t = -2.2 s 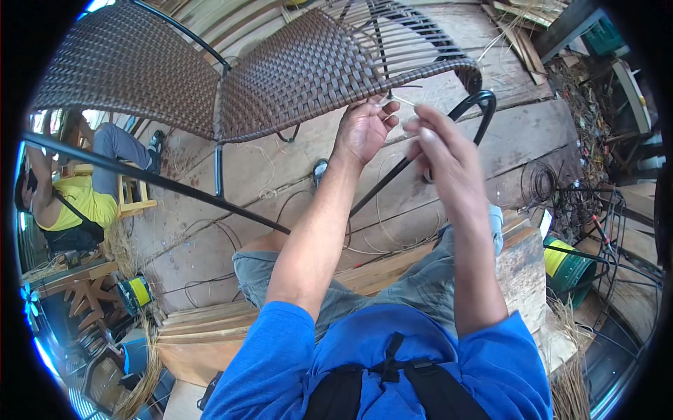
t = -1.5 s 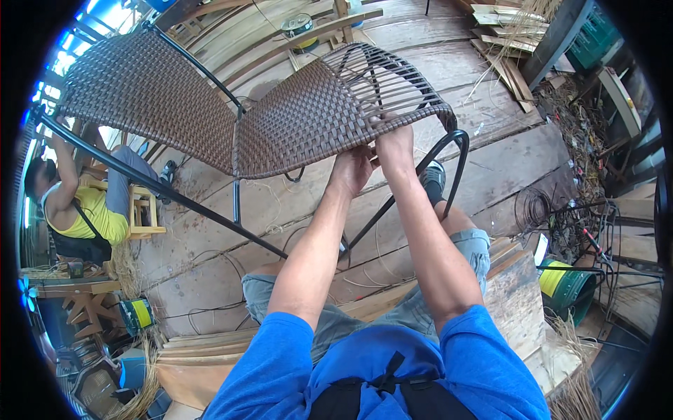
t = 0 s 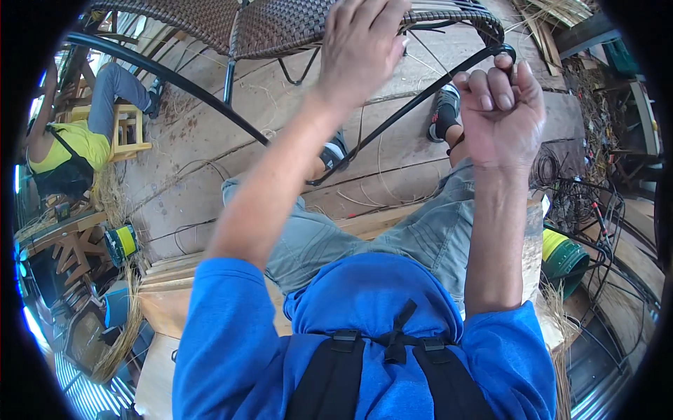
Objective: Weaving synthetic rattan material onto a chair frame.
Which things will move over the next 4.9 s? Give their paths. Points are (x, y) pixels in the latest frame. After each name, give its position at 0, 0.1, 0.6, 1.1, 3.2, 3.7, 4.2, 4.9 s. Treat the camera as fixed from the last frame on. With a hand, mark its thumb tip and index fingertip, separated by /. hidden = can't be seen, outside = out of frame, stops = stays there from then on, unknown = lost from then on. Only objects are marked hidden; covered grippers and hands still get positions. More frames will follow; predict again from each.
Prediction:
brown synthetic rattan strand: (431, 55) (432, 56) (435, 61) (426, 60) (519, 263) hidden (570, 141) hidden
left hand: (400, 31)/(407, 3) (411, 68)/(404, 45) (402, 28)/(409, 25) (407, 41)/(413, 35) (437, 262)/(438, 248) (640, 143)/(621, 108) (582, 189)/(476, 113) unknown
right hand: (519, 65)/(507, 66) (518, 69)/(505, 70) (515, 70)/(501, 69) (502, 69)/(491, 70) unknown

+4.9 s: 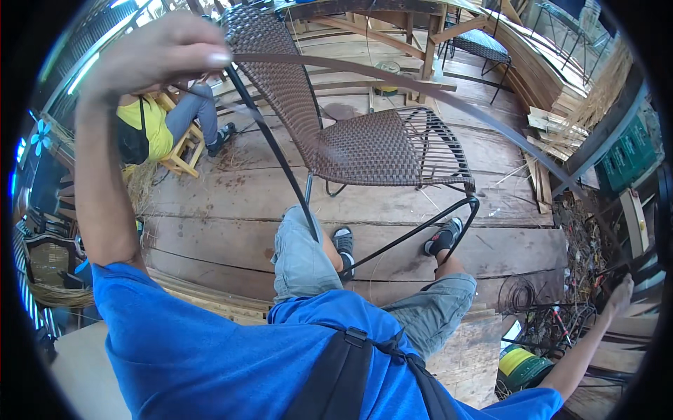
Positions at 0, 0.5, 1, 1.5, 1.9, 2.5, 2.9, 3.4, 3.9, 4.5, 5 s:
brown synthetic rattan strand: (410, 82) (506, 127) (437, 197) (397, 225) (383, 232) (394, 247) (435, 241) (437, 235) (432, 234) (422, 223) (424, 225)
left hand: (234, 52)/(206, 67) (452, 89)/(438, 79) (361, 167)/(367, 161) (369, 213)/(364, 210) (370, 222)/(366, 218) (381, 227)/(377, 224) (403, 211)/(410, 201) (439, 206)/(432, 204) (427, 215)/(425, 211) (429, 189)/(427, 186) (419, 203)/(416, 198)
right hand: (624, 271)/(625, 269) (547, 191)/(547, 176) (527, 230)/(535, 216) (423, 250)/(426, 243) (397, 250)/(397, 250) (407, 267)/(409, 268) (435, 269)/(430, 279) (444, 252)/(440, 269) (439, 249)/(434, 267) (421, 256)/(421, 262) (426, 248)/(422, 256)

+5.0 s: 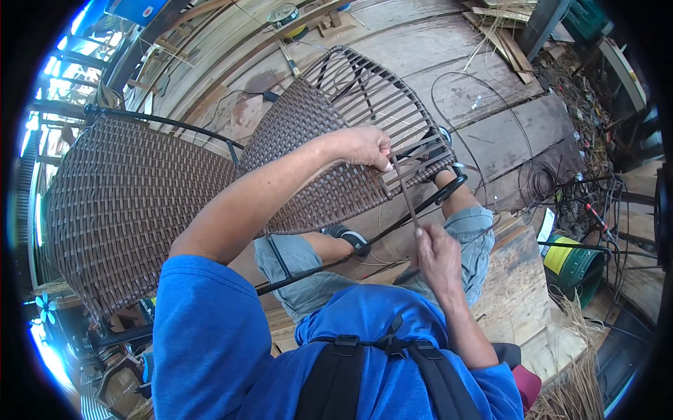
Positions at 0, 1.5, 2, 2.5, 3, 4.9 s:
brown synthetic rattan strand: (406, 194) (401, 164) (393, 152) (390, 145) (386, 136) (317, 6)
left hand: (388, 169)/(381, 161) (370, 126)/(363, 120) (356, 112)/(350, 104) (347, 100)/(340, 95) (341, 88)/(335, 83) outside
right hand: (420, 227)/(420, 233) (421, 207)/(425, 214) (427, 204)/(430, 210) (433, 206)/(435, 214) (438, 204)/(442, 211) outside

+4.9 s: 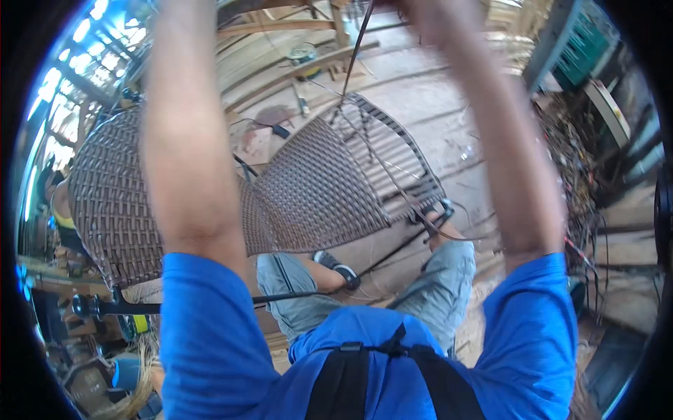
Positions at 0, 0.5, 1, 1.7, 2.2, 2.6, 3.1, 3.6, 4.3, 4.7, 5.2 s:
brown synthetic rattan strand: (352, 63) (319, 90) (364, 165) (382, 181) (390, 176) (386, 193) (373, 204) (384, 235) (395, 241) (406, 235) (401, 242)
left hand: (309, 14)/(319, 9) outside/(270, 13) (267, 72)/(253, 72) (330, 106)/(326, 116) (232, 47)/(233, 49) (321, 99)/(316, 116) (300, 81)/(286, 89) (387, 269)/(392, 271) (367, 219)/(374, 210) (358, 216)/(371, 210) (385, 254)/(387, 248)

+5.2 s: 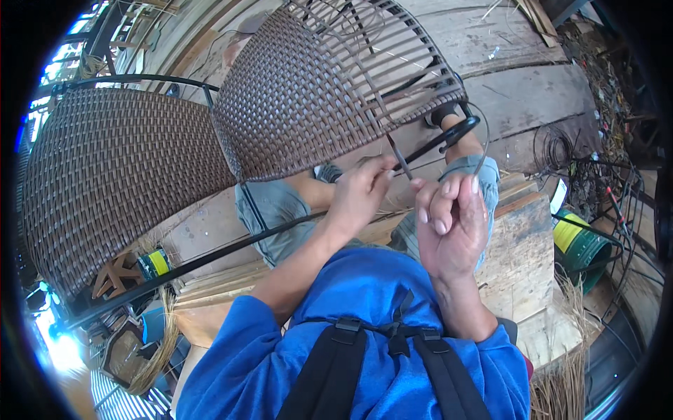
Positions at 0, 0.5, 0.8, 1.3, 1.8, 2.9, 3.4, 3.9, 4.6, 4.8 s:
woven chair with black metal frame: (247, 121) (247, 121) (247, 121) (247, 121) (247, 121) (247, 121) (242, 126) (269, 102) (282, 114) (285, 120)
brown synthetic rattan strand: (402, 160) (390, 157) (386, 162) (378, 178) (399, 135) (389, 175) (357, 64) (360, 62) (323, 49) (331, 50)
left hand: (387, 170)/(390, 161) (381, 140)/(381, 116) (388, 138)/(384, 118) (388, 131)/(382, 119) (380, 121)/(381, 117) outside unknown
right hand: (478, 180)/(447, 195) (474, 159)/(438, 175) (471, 158)/(438, 181) (445, 163)/(422, 202) (425, 154)/(415, 153) (390, 137)/(386, 151) (394, 158)/(391, 165) (388, 122)/(389, 131) (384, 132)/(386, 132) (382, 129)/(388, 128)

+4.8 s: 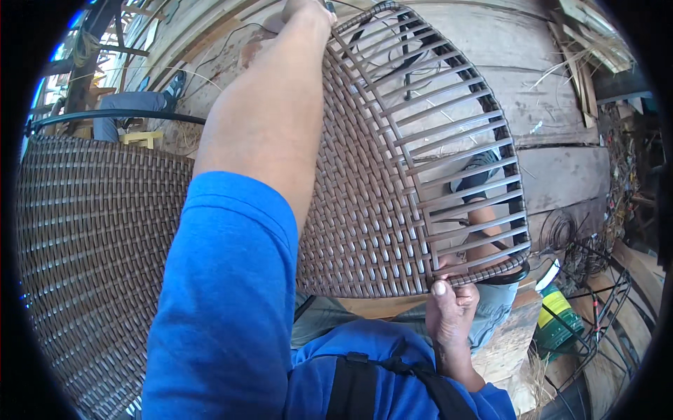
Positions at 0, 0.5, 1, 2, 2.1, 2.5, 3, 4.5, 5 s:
woven chair with black metal frame: (321, 215) (275, 211) (280, 236) (268, 223) (268, 223) (268, 223) (268, 223) (257, 226) (220, 296)
brown synthetic rattan strand: (391, 131) (413, 183) (422, 233) (405, 140) (403, 140) (392, 129) (370, 107) (399, 147) (399, 147)
left hand: (305, 11)/(307, 11) (434, 110)/(453, 117) (405, 219)/(427, 221) (374, 118)/(407, 119) (363, 117)/(401, 117) (355, 100)/(381, 100) (328, 70)/(356, 63) outside unknown
right hand: (436, 286)/(439, 279) (432, 268)/(430, 252) (431, 271)/(429, 253) (433, 182)/(424, 147) (428, 172)/(421, 137) (418, 155)/(412, 122) (371, 103)/(361, 90) (507, 228)/(513, 201) (435, 219)/(462, 188)

